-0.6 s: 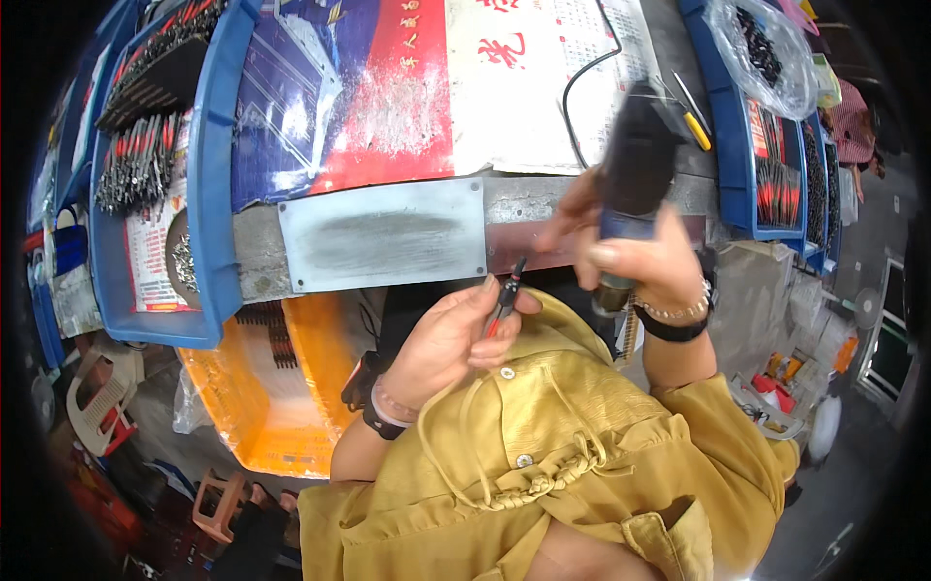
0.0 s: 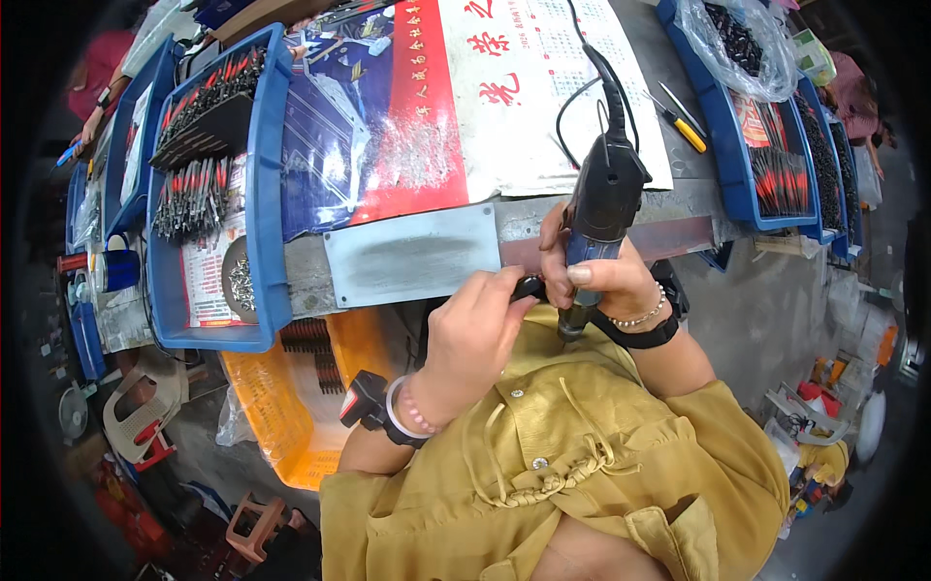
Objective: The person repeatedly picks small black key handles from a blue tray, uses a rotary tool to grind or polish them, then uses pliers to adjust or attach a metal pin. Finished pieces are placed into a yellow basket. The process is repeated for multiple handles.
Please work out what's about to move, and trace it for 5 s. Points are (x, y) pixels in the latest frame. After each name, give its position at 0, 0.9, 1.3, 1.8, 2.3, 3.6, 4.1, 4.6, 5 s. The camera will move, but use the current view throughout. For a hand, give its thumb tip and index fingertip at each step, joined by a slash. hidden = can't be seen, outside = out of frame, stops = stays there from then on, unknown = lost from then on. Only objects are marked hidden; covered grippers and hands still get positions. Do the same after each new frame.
blue and black corded rotary tool: (598, 225) (587, 207) (653, 183) (584, 174) (649, 174) (671, 194) (641, 254) (582, 246) (593, 249)
black and red handle with metal legs: (521, 290) (506, 262) (429, 238) (509, 253) (364, 141) hidden (364, 146) stops
black and red handle with metal legs: hidden hidden hidden hidden hidden outside (517, 329) (526, 310) (531, 310)
left hand: (525, 306)/(518, 271) (514, 277)/(505, 251) (420, 201)/(452, 202) (491, 228)/(527, 256) (366, 126)/(364, 120) outside (517, 296)/(544, 311) (516, 282)/(539, 299) (522, 290)/(549, 303)
right hand: (575, 276)/(544, 238) (565, 221)/(545, 205) (637, 186)/(613, 171) (565, 186)/(539, 175) (627, 197)/(600, 167) (635, 227)/(628, 182) (590, 293)/(593, 245) (549, 284)/(551, 239) (560, 288)/(564, 246)

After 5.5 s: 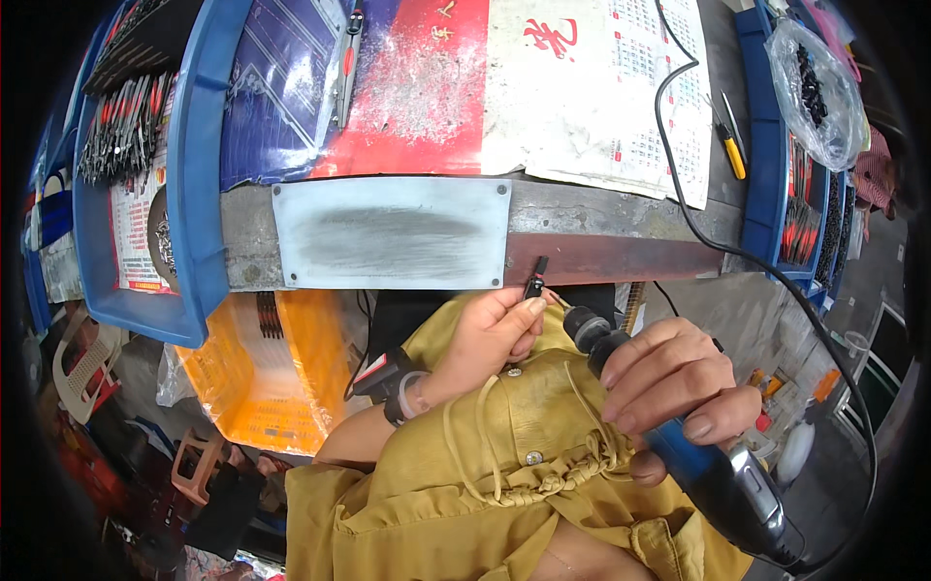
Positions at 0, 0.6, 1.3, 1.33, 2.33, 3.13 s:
blue and black corded rotary tool: (684, 443) (663, 441) (641, 436) (642, 434) (676, 424) (673, 408)
right hand: (627, 474)/(690, 424) (603, 466)/(646, 422) (573, 456)/(636, 409) (573, 455)/(636, 408) (614, 462)/(677, 401) (610, 446)/(660, 380)

